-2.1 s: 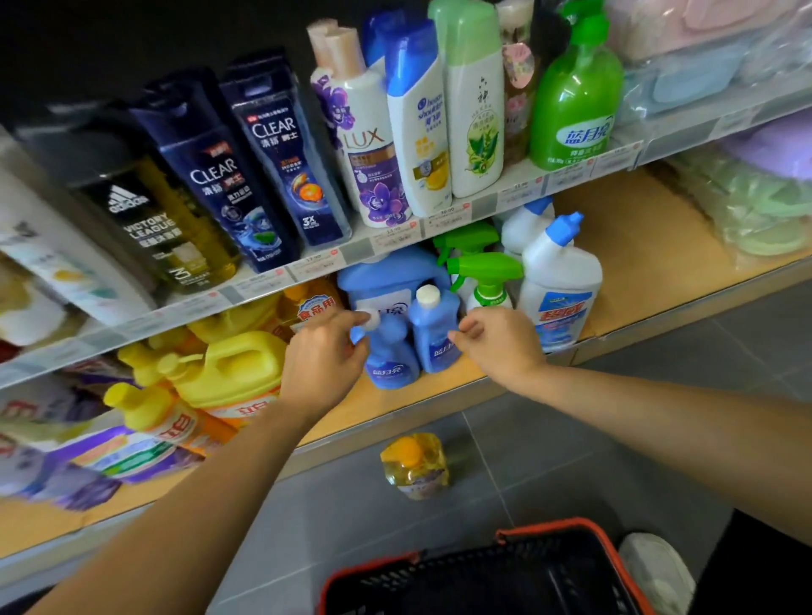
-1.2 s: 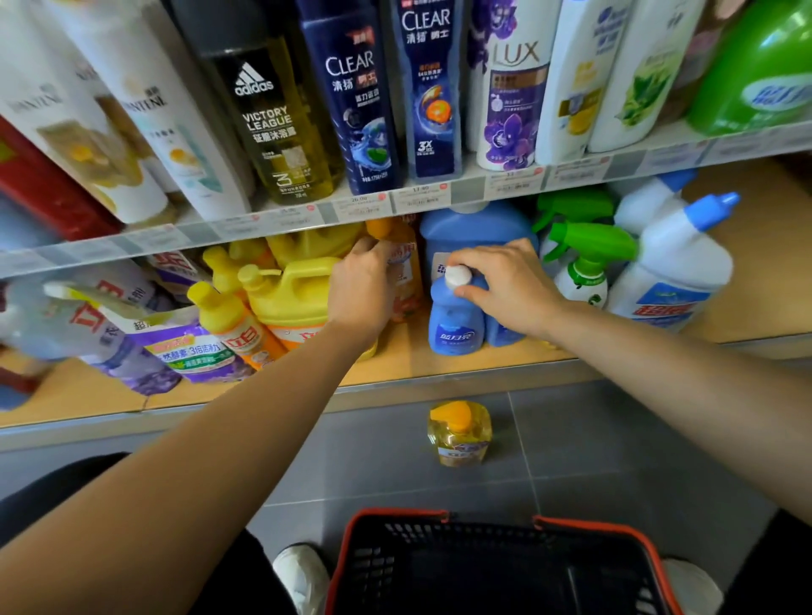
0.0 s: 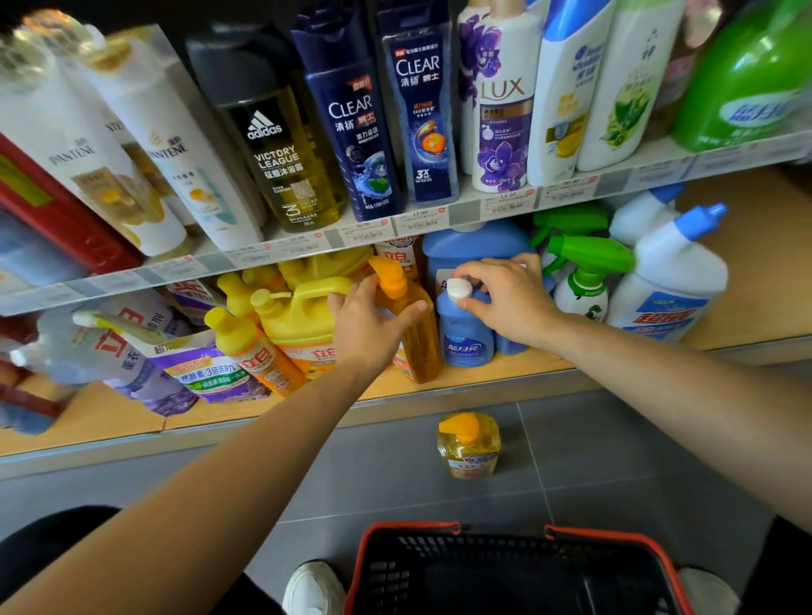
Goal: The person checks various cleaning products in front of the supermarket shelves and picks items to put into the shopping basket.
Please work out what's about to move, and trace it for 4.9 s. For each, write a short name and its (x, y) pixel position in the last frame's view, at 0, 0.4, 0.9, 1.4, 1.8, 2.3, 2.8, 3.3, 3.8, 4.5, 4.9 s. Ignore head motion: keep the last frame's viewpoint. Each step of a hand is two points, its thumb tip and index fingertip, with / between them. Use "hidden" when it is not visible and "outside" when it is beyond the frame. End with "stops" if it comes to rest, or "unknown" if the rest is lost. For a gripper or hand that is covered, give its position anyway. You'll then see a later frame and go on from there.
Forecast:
orange dish soap pump bottle: (412, 327) (416, 333) (447, 414) (501, 515) (504, 517) outside (545, 543) (522, 472) (531, 431) (552, 460) (571, 424)
small blue detergent bottle: (464, 326) (468, 324) (478, 348) (506, 414) stops
left hand: (420, 298)/(390, 284) (410, 302)/(400, 290) (402, 301)/(422, 279) (438, 402)/(428, 341) (454, 382)/(463, 348) (451, 428)/(476, 356) (451, 405)/(433, 346) (472, 403)/(482, 400) (449, 391)/(462, 363) (426, 373)/(422, 324) (529, 512)/(513, 410)
right hand: (460, 298)/(456, 278) (471, 321)/(465, 268) (472, 394)/(446, 323) (473, 498)/(484, 394) (476, 506)/(487, 394) (530, 534)/(467, 453) (504, 511)/(501, 409) (502, 494)/(513, 359) (511, 451)/(531, 339) (518, 455)/(535, 338) (580, 390)/(579, 335)

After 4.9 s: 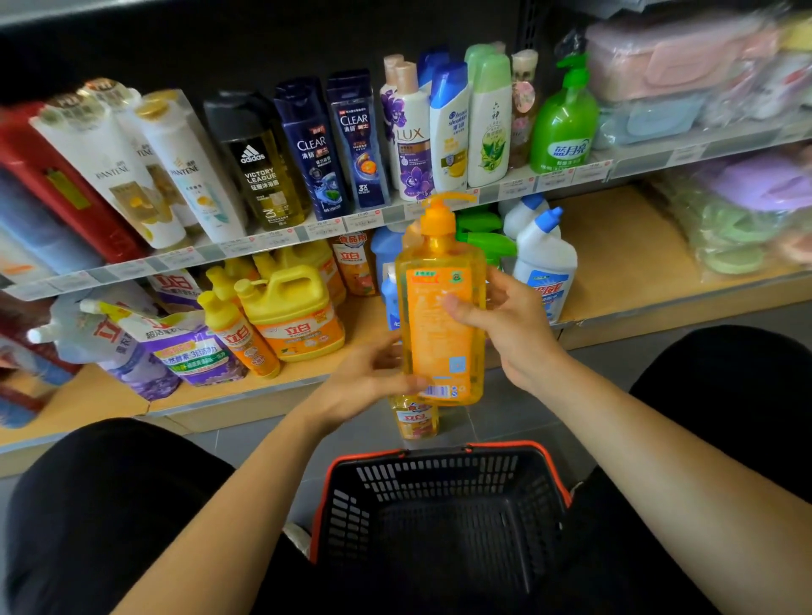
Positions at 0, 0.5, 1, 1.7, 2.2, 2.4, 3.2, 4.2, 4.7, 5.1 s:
orange dish soap pump bottle: (441, 317) (432, 293) (421, 347) (425, 334) (425, 337) (430, 331) (448, 322) (483, 364) (472, 407) (453, 426)
left hand: (429, 385)/(425, 336) (406, 336)/(379, 296) (431, 371)/(415, 305) (407, 323)/(385, 307) (378, 314)/(365, 310) (369, 309)/(381, 293) (391, 334)/(386, 316) (494, 325)/(496, 349) (478, 383)/(479, 397) (445, 420)/(438, 425)
right hand: (446, 298)/(452, 275) (471, 279)/(473, 303) (438, 393)/(425, 310) (408, 361)/(419, 293) (420, 368)/(425, 296) (423, 357)/(429, 290) (436, 314)/(451, 281) (525, 353)/(514, 341) (498, 392)/(490, 374) (471, 438)/(458, 404)

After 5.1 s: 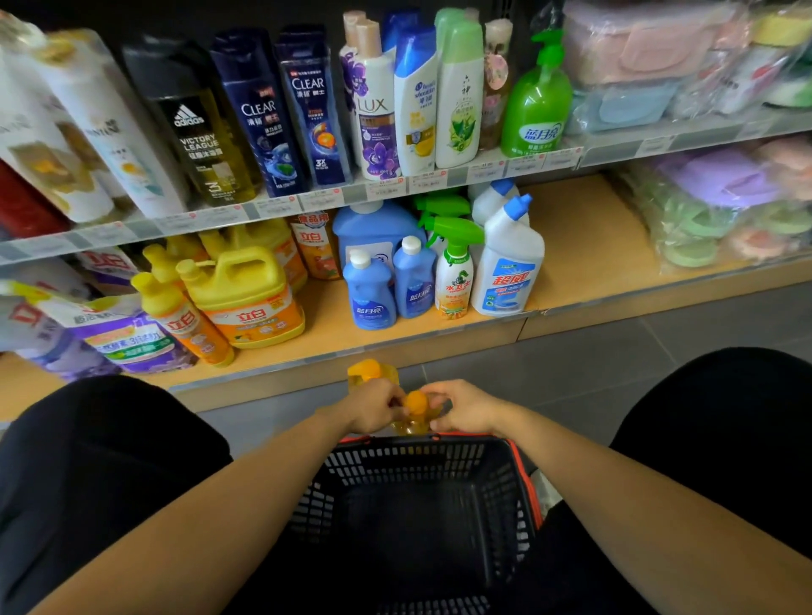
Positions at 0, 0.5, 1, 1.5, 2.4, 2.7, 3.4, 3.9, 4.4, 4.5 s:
left hand: (407, 412)/(400, 416) (335, 313)/(340, 307) (360, 297)/(359, 285) (346, 275)/(340, 252) (334, 292)/(345, 260) (321, 293)/(322, 269) (272, 286)/(261, 239) stops
right hand: (432, 430)/(421, 395) (376, 351)/(376, 321) (374, 278)/(369, 247) (374, 273)/(368, 247) (377, 271)/(362, 244) (373, 275)/(363, 244) (303, 264)/(331, 236) (309, 253)/(331, 230) (291, 253)/(320, 232) (291, 251)/(319, 234)

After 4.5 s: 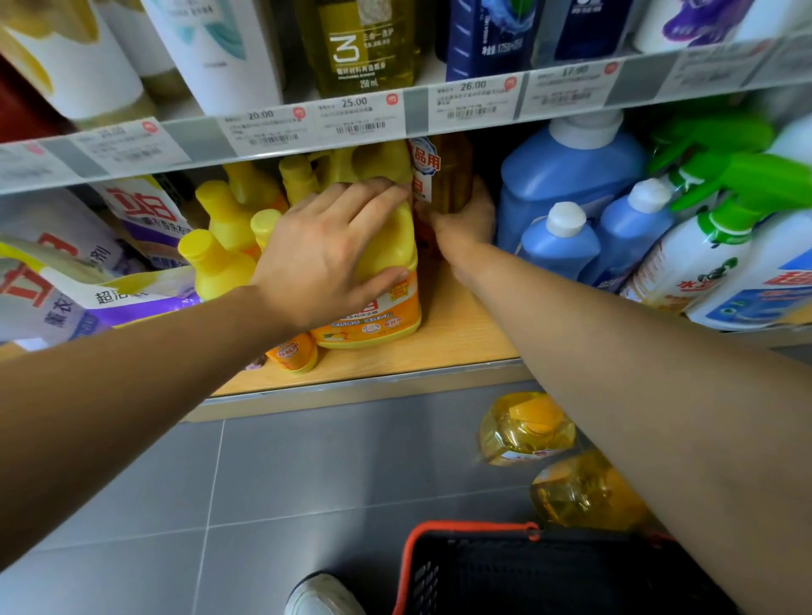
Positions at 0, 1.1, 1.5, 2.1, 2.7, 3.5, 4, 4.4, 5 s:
orange dish soap pump bottle: (440, 181) (468, 277) (472, 280) outside hidden hidden hidden hidden hidden
left hand: (407, 264)/(395, 187) (404, 268)/(392, 188) (398, 278)/(397, 190) outside/(785, 272) outside unknown
right hand: (410, 205)/(449, 182) (438, 288)/(506, 223) (435, 287)/(473, 225) (665, 441)/(704, 269) outside outside outside outside outside

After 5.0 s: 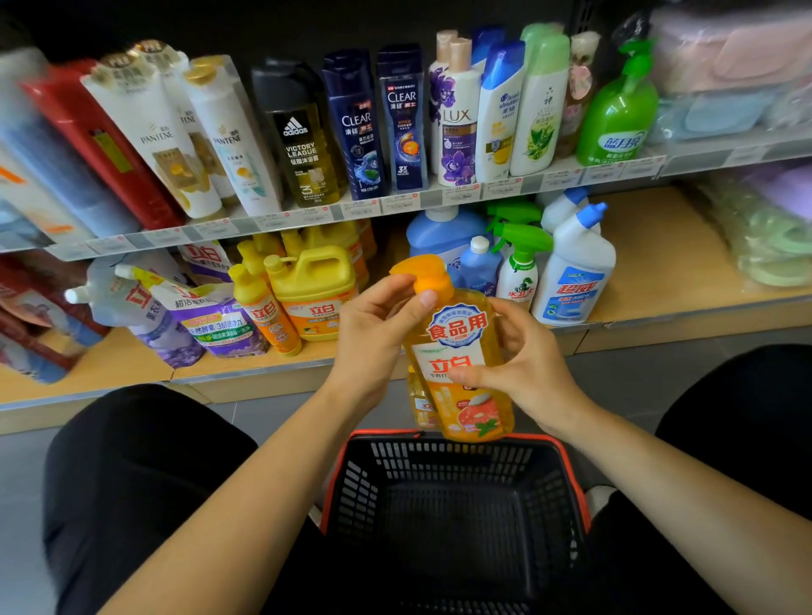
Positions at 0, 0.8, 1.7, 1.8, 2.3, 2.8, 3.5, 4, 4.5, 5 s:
orange dish soap pump bottle: (459, 359) (451, 391) (455, 381) (457, 380) (460, 366) (463, 353) (476, 307) (469, 259) (467, 279) (471, 352)
left hand: (431, 296)/(424, 279) (426, 303)/(402, 250) (402, 294)/(403, 267) (397, 291)/(395, 271) (393, 290)/(378, 278) (423, 317)/(414, 270) (477, 376)/(460, 333) (461, 339)/(435, 290) (444, 330)/(412, 276) (472, 379)/(463, 307)
right hand: (451, 372)/(471, 303) (463, 372)/(438, 335) (461, 369)/(447, 321) (460, 367)/(449, 320) (460, 368)/(459, 306) (469, 344)/(469, 298) (507, 291)/(503, 269) (477, 337)/(491, 269) (490, 325)/(510, 268) (493, 396)/(477, 302)

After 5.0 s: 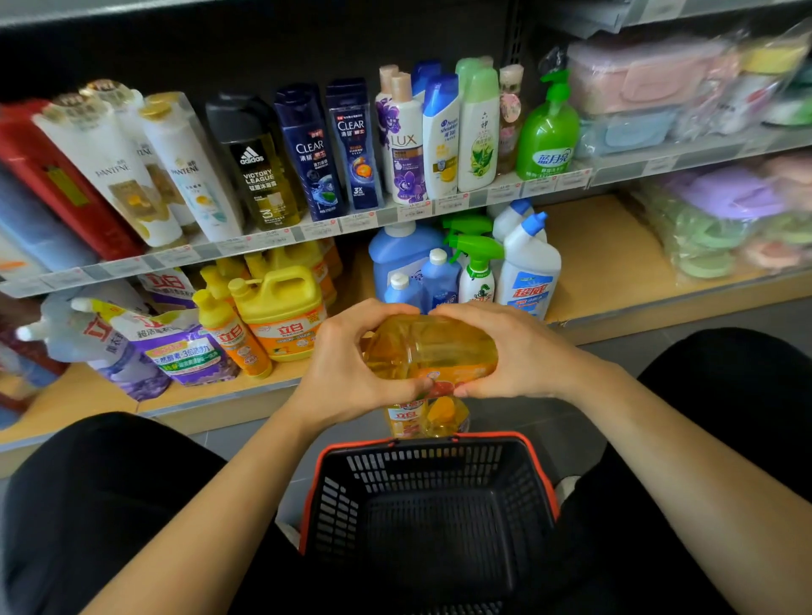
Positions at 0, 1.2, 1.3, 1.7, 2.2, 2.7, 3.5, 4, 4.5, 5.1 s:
orange dish soap pump bottle: (429, 354) (434, 322) (429, 321) (422, 320) (425, 317) (428, 324) (448, 308) (362, 337) (332, 324) (355, 308)
left hand: (430, 379)/(418, 313) (409, 341)/(397, 320) (408, 341)/(395, 326) (391, 326)/(374, 301) (377, 321)/(371, 288) (394, 330)/(387, 292) (428, 378)/(419, 350) (345, 379)/(314, 360) (329, 335)/(298, 296) (361, 306)/(355, 262)
right hand: (452, 394)/(431, 308) (438, 353)/(454, 291) (436, 354)/(453, 291) (432, 350)/(449, 287) (435, 350)/(450, 285) (430, 348)/(443, 290) (457, 300)/(458, 285) (396, 297)/(402, 268) (400, 304)/(396, 275) (406, 288)/(396, 273)

